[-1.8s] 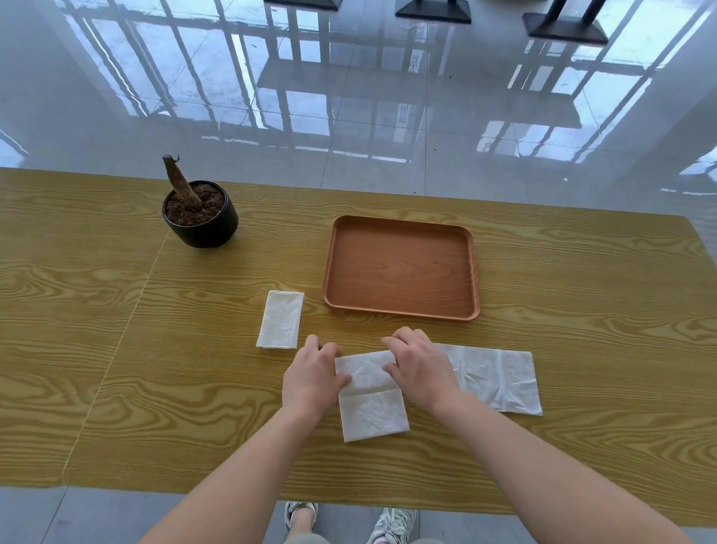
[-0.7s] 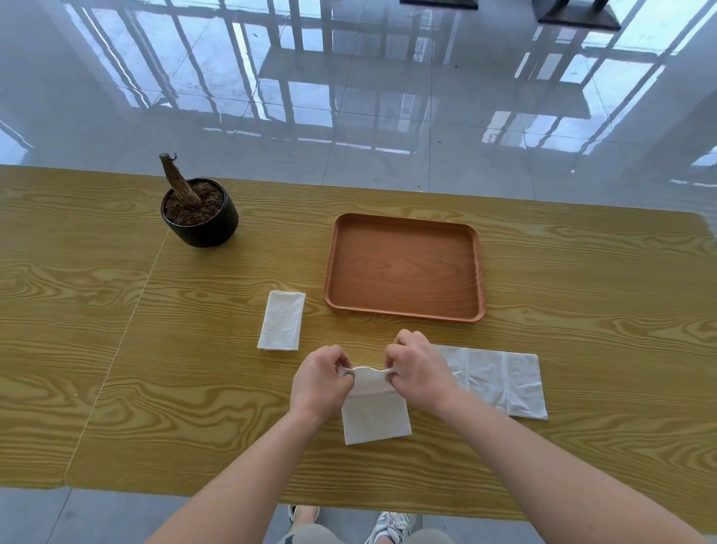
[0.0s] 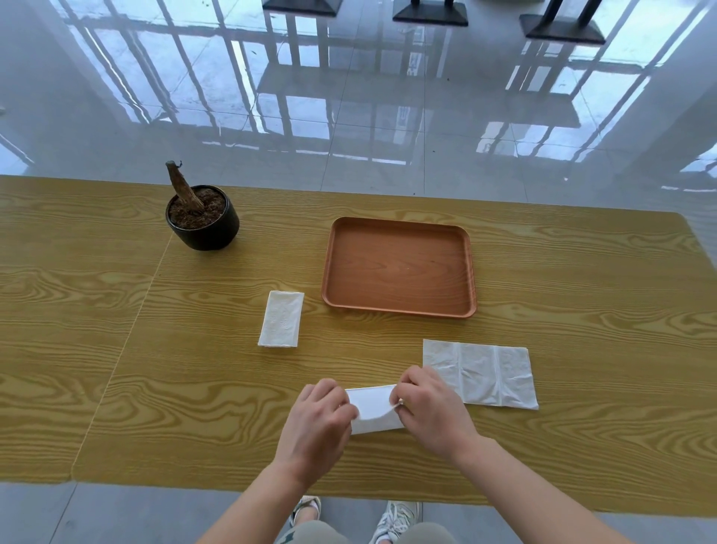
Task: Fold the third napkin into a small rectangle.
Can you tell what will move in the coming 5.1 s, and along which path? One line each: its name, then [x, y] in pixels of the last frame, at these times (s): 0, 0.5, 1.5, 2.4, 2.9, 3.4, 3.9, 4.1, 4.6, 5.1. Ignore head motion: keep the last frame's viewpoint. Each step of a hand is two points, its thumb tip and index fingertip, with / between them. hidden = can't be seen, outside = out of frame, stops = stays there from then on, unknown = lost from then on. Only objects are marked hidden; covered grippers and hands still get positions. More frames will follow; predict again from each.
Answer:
white paper napkin: [374, 409] [375, 414] [374, 416] [367, 390] [347, 348] [301, 325] [284, 317] stops
left hand: [343, 421]/[348, 423] [352, 427]/[354, 409] [367, 456]/[353, 411] [338, 415]/[326, 402] [349, 379]/[349, 383] [291, 344]/[288, 341] [268, 327]/[266, 329] [268, 326]/[268, 326] [265, 329]/[263, 329] [262, 330]/[259, 326]
right hand: [399, 400]/[394, 402] [405, 426]/[389, 402] [381, 433]/[387, 393] [390, 395]/[394, 398] [362, 368]/[367, 373] [312, 344]/[316, 349] [294, 329]/[297, 333] stops

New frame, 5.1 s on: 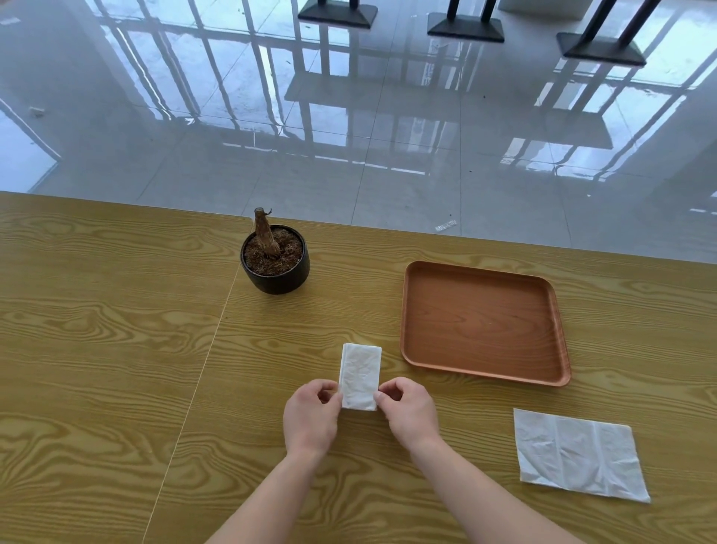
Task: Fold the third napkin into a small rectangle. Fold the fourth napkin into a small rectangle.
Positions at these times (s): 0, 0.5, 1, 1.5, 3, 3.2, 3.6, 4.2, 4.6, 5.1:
white paper napkin: [578, 454] [578, 454] [569, 450] [542, 468] [482, 471] [483, 472] [477, 468] [470, 480] [476, 483] [478, 480]
left hand: [341, 391]/[337, 386] [398, 411]/[395, 399] [540, 482]/[541, 447] [519, 476]/[511, 445] [426, 501]/[439, 500] [444, 520]/[455, 488] [458, 502]/[455, 480] outside outside outside/[481, 534]
right hand: [375, 394]/[378, 396] [451, 417]/[453, 421] [594, 486]/[592, 456] [579, 497]/[573, 465] [542, 526]/[537, 520] [542, 506]/[534, 473] [538, 525]/[532, 481] outside/[515, 525] outside/[516, 530] [534, 539]/[524, 542]

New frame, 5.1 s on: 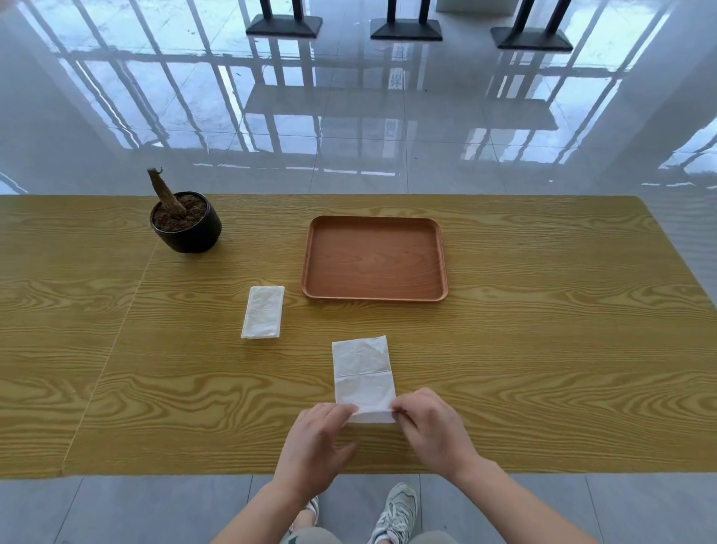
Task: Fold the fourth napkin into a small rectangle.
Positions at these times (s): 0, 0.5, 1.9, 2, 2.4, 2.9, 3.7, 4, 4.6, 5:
white paper napkin: [364, 380] [362, 379] [354, 378] [353, 378] [352, 384] [348, 380] [351, 381] [362, 379] stops
left hand: [358, 445]/[358, 416] [343, 392]/[346, 398] [347, 441]/[345, 412] [347, 448]/[346, 415] [361, 454]/[360, 419] [363, 451]/[358, 414] [333, 388]/[328, 396] [351, 382]/[348, 379] [363, 398]/[366, 399] [368, 448]/[370, 426]
right hand: [399, 412]/[391, 416] [387, 393]/[385, 381] [395, 414]/[385, 398] [393, 418]/[383, 404] [397, 406]/[385, 387] [386, 396]/[379, 378] [373, 404]/[368, 384] [378, 400]/[369, 380] [397, 379]/[385, 353] [387, 380]/[379, 362]

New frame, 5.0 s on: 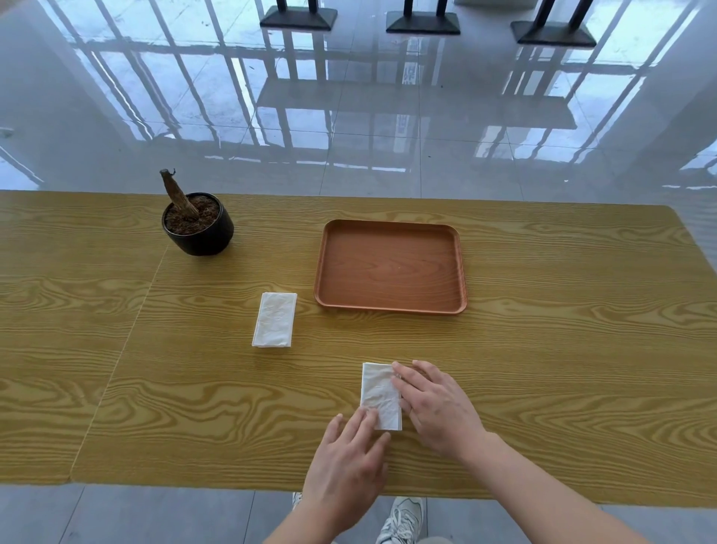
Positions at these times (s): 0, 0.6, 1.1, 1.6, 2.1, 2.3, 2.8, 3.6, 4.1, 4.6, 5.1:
white paper napkin: [381, 395] [377, 411] [379, 413] [380, 421] [375, 390] [370, 380] [337, 360] [270, 312] [272, 316] [271, 316] hidden
left hand: [381, 468]/[384, 444] [364, 435]/[355, 435] [349, 455]/[356, 434] [353, 457]/[356, 445] [378, 400]/[376, 419] [379, 407]/[377, 416] [326, 383]/[328, 387] [255, 324]/[256, 325] [252, 327]/[248, 322] [252, 337]/[250, 343] [260, 347]/[265, 347]
right hand: [402, 396]/[393, 376] [405, 417]/[408, 424] [400, 405]/[400, 395] [396, 413]/[402, 408] [392, 394]/[393, 400] [391, 386]/[391, 391] [355, 376]/[356, 377] [284, 328]/[287, 329] [286, 336]/[289, 332] [286, 304]/[287, 284] [281, 302]/[290, 299]

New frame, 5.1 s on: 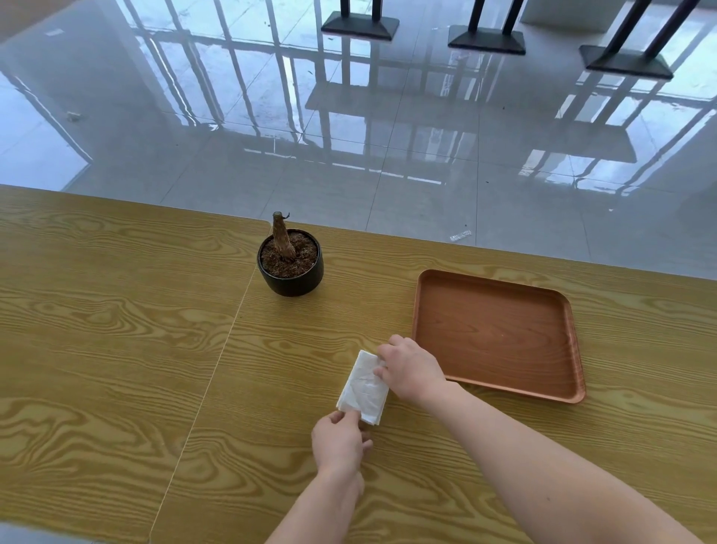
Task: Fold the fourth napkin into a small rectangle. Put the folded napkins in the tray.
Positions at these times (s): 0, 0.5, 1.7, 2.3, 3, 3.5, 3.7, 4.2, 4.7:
stack of folded white napkins: [364, 388] [362, 398] [371, 386] [414, 376] [464, 331] [460, 306] [459, 304] [460, 304] [458, 293]
left hand: [355, 416]/[359, 416] [350, 408]/[344, 409] [352, 383]/[354, 374] [388, 375]/[390, 366] [439, 328]/[431, 327] [437, 305]/[438, 309] [441, 306]/[438, 303] [433, 322]/[434, 317] [432, 306]/[431, 307]
right hand: [376, 364]/[382, 358] [383, 387]/[391, 381] [390, 390]/[388, 394] [440, 390]/[436, 392] [486, 339]/[487, 342] [478, 313]/[482, 318] [478, 310]/[481, 315] [475, 332]/[480, 320] [475, 316]/[479, 310]

